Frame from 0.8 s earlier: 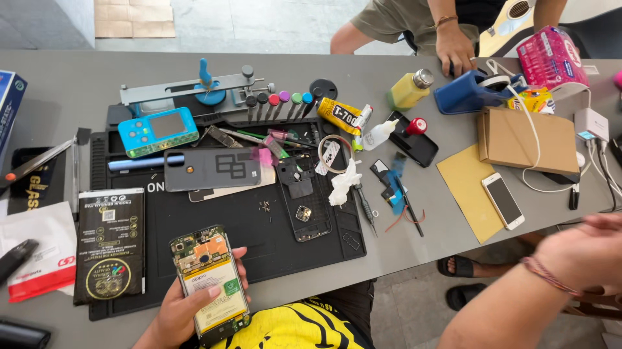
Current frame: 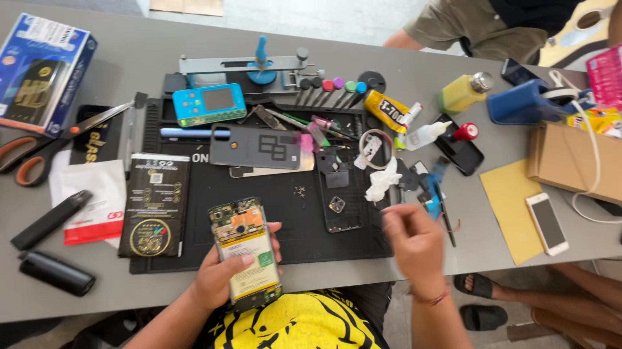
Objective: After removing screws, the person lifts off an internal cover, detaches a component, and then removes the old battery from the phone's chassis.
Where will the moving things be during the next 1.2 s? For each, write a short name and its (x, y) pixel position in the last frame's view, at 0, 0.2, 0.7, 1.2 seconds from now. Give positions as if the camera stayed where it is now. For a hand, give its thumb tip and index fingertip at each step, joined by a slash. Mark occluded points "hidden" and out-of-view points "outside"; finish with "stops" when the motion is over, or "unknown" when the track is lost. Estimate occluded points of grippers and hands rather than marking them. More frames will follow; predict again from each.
opened smartphone with exposed battery: (246, 253) (260, 251) (262, 274) (262, 271)
left hand: (254, 257)/(278, 223) (268, 259)/(289, 226) (263, 280)/(289, 252) (253, 270)/(286, 242)
right hand: (392, 216)/(387, 216) (305, 269)/(311, 264) (292, 279)/(300, 281) (289, 282)/(306, 274)

